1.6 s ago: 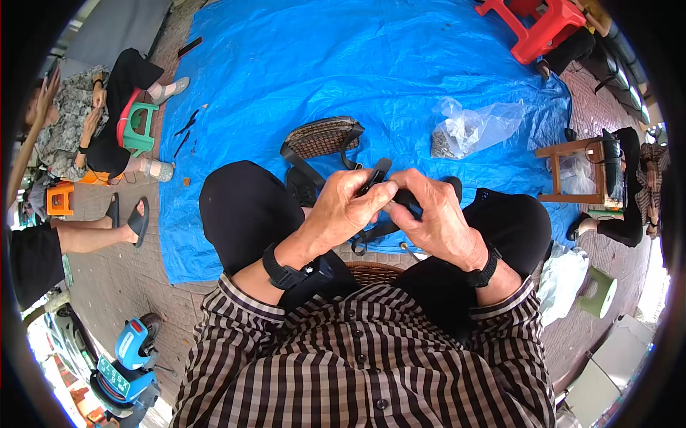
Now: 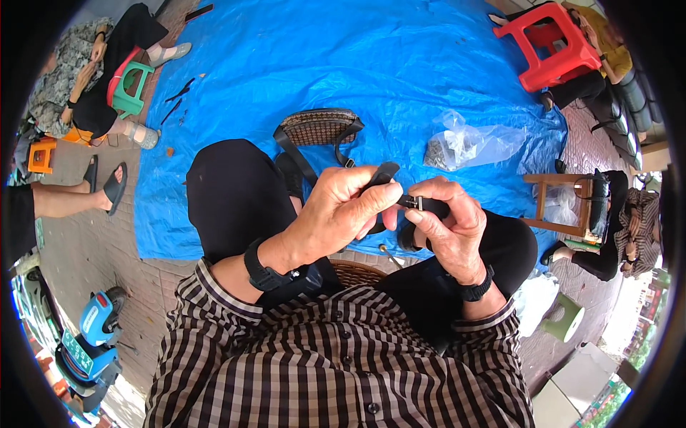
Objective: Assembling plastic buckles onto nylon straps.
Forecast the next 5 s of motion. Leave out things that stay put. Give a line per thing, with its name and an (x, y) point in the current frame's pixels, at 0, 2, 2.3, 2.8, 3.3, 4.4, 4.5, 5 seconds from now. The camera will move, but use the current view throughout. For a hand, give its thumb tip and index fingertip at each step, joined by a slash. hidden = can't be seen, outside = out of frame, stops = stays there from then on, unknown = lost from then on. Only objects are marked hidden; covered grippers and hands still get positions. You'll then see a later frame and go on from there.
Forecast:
black strap with metal buckle: (419, 203) (413, 185) (411, 184) (409, 185) (397, 182) stops
short black strap with rounded end: (382, 178) (374, 176) (373, 178) (374, 181) (369, 179) (360, 177) stops
left hand: (398, 187)/(396, 207) (399, 191)/(393, 198) (398, 197)/(391, 198) (398, 200)/(393, 205) (394, 197)/(393, 197) (382, 190)/(381, 191) (381, 189)/(381, 190) (386, 192)/(386, 189)
right hand: (407, 216)/(416, 197) (425, 187)/(419, 178) (416, 191)/(411, 182) (415, 195)/(410, 178) (422, 183)/(417, 162) (396, 218)/(398, 201) (396, 217)/(397, 200) (402, 209)/(402, 194)

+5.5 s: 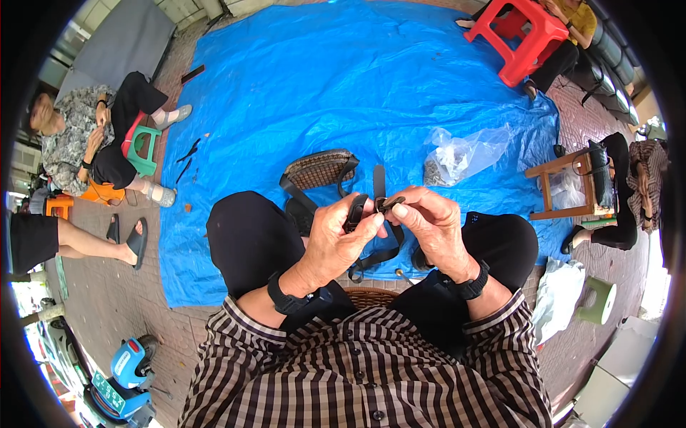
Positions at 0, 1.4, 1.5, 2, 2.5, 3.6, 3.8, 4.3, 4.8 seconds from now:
black strap with metal buckle: (382, 204) (357, 198) (357, 197) (353, 196) (348, 192) (408, 182) stops
short black strap with rounded end: (355, 212) hidden hidden hidden hidden (395, 188) (395, 186) hidden hidden
left hand: (381, 218)/(382, 218) (358, 206)/(364, 210) (356, 206)/(363, 210) (353, 200)/(362, 203) (350, 201)/(356, 209) (407, 193)/(408, 200) (406, 190)/(403, 191) (412, 181)/(407, 193) (414, 181)/(405, 195)
right hand: (397, 211)/(391, 209) (370, 195)/(366, 210) (369, 195)/(365, 210) (369, 196)/(367, 205) (362, 196)/(359, 197) (415, 187)/(410, 186) (414, 184)/(410, 185) (415, 179)/(413, 175) (413, 184)/(412, 176)

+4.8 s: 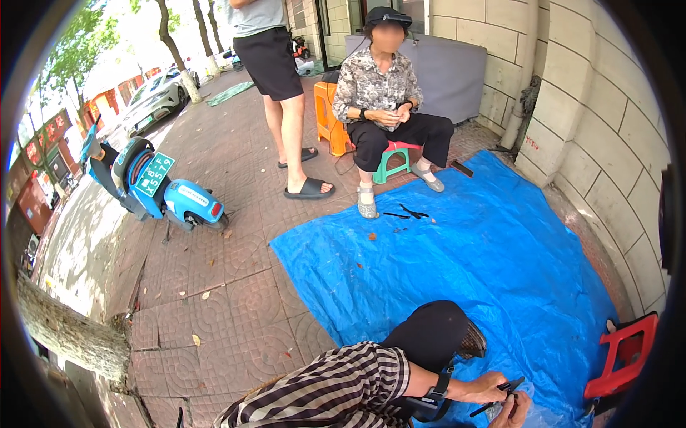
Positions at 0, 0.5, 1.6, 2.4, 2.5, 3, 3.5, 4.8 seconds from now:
black strap with metal buckle: (509, 392) (509, 399) (499, 381) (506, 389) stops
left hand: (507, 396)/(494, 398) (504, 403)/(496, 405) (489, 378)/(489, 381) (506, 383)/(507, 388) (508, 381)/(508, 387) (504, 387)/(499, 395) (506, 385)/(502, 393) (507, 386)/(502, 390)
right hand: (512, 397)/(515, 393) (511, 403)/(514, 400) (504, 389)/(502, 384) (509, 402)/(512, 396) stops

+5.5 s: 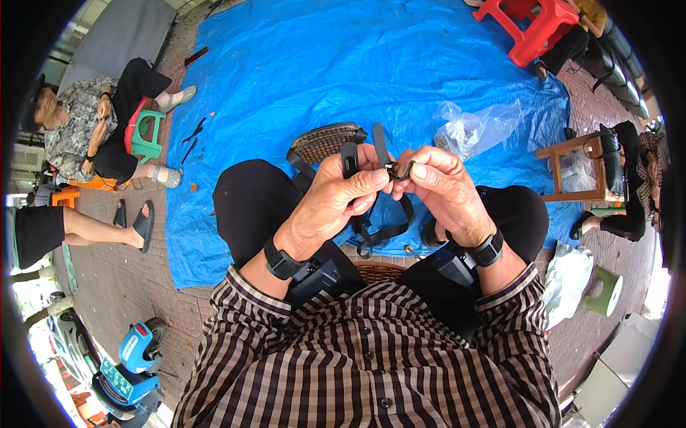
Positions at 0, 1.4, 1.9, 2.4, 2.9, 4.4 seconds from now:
black strap with metal buckle: (390, 168) (397, 169) (384, 165) (391, 170) (390, 196) (397, 166)
short black strap with rounded end: (349, 160) (349, 159) (337, 157) (346, 161) (358, 174) (339, 166)
left hand: (383, 170)/(388, 170) (385, 164)/(394, 162) (374, 162)/(376, 163) (383, 164)/(391, 158) (392, 178)/(391, 189) (378, 164)/(385, 161)
right hand: (418, 166)/(406, 172) (409, 169)/(405, 174) (396, 199)/(400, 188) (402, 192)/(405, 181) (401, 197)/(401, 191) (410, 170)/(400, 156)

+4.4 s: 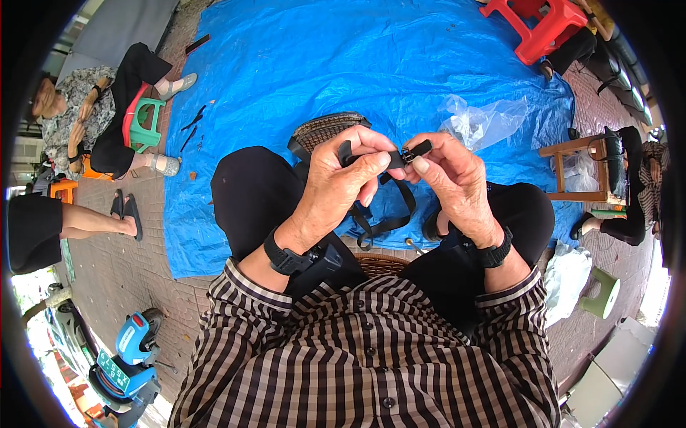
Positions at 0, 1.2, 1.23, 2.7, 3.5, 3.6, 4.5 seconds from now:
black strap with metal buckle: (405, 156) (406, 160) (405, 161) (406, 176) (411, 180) (412, 181) (422, 196)
short black strap with rounded end: (345, 154) (347, 154) (347, 154) (360, 165) (352, 167) (352, 169) (341, 185)
left hand: (386, 154)/(392, 151) (387, 156)/(397, 152) (387, 156)/(397, 152) (395, 177)/(397, 187) (394, 178)/(394, 190) (393, 179)/(393, 194) (392, 193)/(386, 205)
right hand: (418, 161)/(408, 146) (407, 174)/(413, 153) (407, 175)/(413, 155) (406, 194)/(400, 169) (411, 194)/(411, 171) (411, 194)/(412, 172) (416, 212)/(418, 186)

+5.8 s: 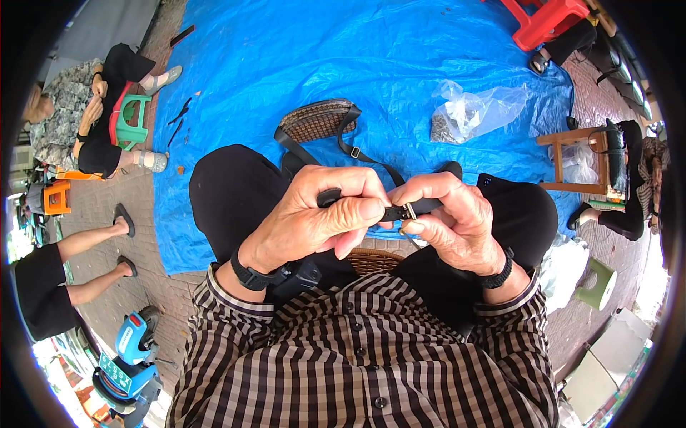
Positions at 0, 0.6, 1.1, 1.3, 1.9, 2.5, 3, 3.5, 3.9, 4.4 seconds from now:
black strap with metal buckle: (407, 211) (407, 209) (406, 204) (406, 204) (405, 203) (409, 200) (405, 206) (397, 216) (400, 214) (397, 223)
short black strap with rounded end: (328, 198) (327, 197) (325, 193) (323, 194) (325, 191) (320, 189) (313, 177) (336, 197) (334, 201) (342, 205)
left hand: (388, 204)/(381, 221) (386, 200)/(381, 220) (377, 196)/(378, 220) (377, 196)/(380, 224) (381, 195)/(373, 218) (375, 191)/(372, 212) (364, 182)/(362, 199) (390, 211)/(372, 222) (387, 216)/(374, 226) (387, 219)/(379, 226)
right hand: (403, 231)/(401, 199) (402, 228)/(403, 198) (401, 220)/(399, 193) (409, 218)/(396, 193) (398, 221)/(392, 195) (399, 218)/(401, 191) (398, 220)/(402, 193) (392, 230)/(393, 205) (396, 231)/(397, 204) (398, 233)/(396, 207)

